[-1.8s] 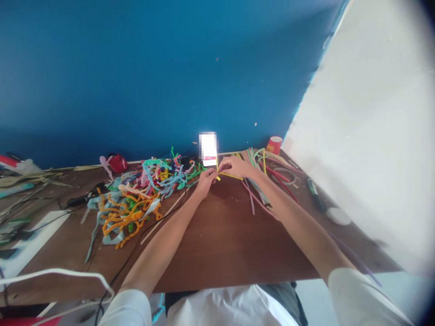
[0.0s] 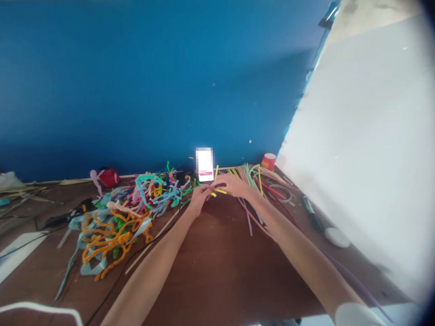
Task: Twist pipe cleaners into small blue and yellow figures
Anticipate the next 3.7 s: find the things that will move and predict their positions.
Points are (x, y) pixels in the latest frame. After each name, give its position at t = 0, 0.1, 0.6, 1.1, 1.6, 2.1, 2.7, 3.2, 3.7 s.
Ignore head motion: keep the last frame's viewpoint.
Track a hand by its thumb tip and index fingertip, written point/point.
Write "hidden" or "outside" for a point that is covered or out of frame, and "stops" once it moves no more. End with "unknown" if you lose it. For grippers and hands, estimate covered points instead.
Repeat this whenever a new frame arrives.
right hand: (216, 188)/(211, 189) (215, 188)/(212, 190) (218, 186)/(223, 191) (219, 186)/(218, 187) (214, 188)/(217, 192) (214, 187)/(216, 191) (214, 188)/(209, 188) (217, 186)/(221, 191) (220, 186)/(216, 186)

